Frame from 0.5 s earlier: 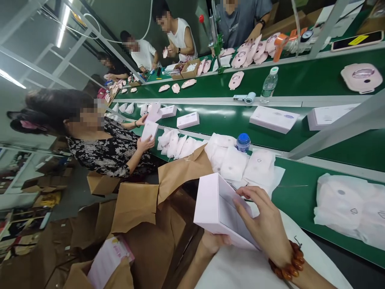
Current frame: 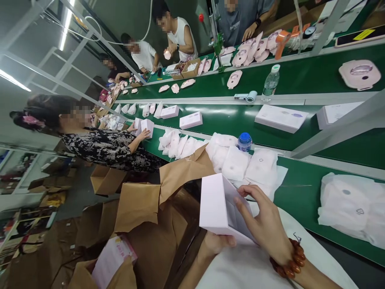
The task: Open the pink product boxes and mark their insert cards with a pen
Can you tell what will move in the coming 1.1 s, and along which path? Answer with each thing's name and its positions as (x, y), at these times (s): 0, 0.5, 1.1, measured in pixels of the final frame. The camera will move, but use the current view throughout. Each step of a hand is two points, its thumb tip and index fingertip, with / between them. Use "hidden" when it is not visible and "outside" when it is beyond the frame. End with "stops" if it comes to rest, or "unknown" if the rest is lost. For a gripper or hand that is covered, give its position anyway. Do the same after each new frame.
right hand: (237, 196)/(237, 196) (229, 218)/(236, 193) (224, 220)/(236, 196)

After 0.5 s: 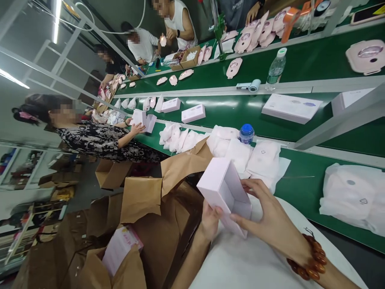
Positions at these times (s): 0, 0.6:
left hand: (219, 207)/(216, 187) (225, 212)/(192, 179)

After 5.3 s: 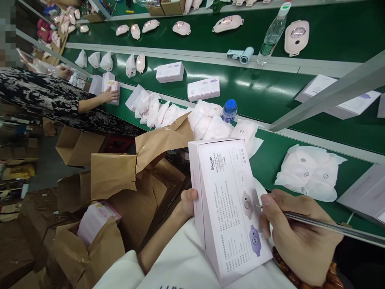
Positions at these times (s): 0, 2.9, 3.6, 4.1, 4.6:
slim silver pen: (319, 224) (251, 152) (269, 151) stops
pale pink product box: (227, 209) hidden (206, 182) (205, 175) (199, 173)
right hand: (257, 196)/(267, 219) (241, 149)/(241, 155) (221, 161)/(215, 156) (226, 158)/(224, 162) (207, 177)/(211, 160)

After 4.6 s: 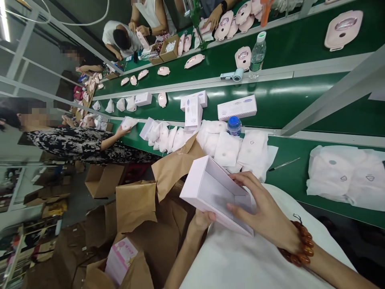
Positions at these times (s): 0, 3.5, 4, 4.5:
slim silver pen: (285, 164) (283, 171) (301, 167) (341, 237)
pale pink product box: (218, 195) (236, 179) (257, 206) (275, 226)
left hand: (214, 213)/(223, 190) (212, 176)/(230, 167) (221, 186)/(242, 183) (230, 205)/(252, 208)
right hand: (227, 199)/(227, 180) (290, 158)/(282, 161) (286, 156)/(304, 168) (283, 217)/(298, 234)

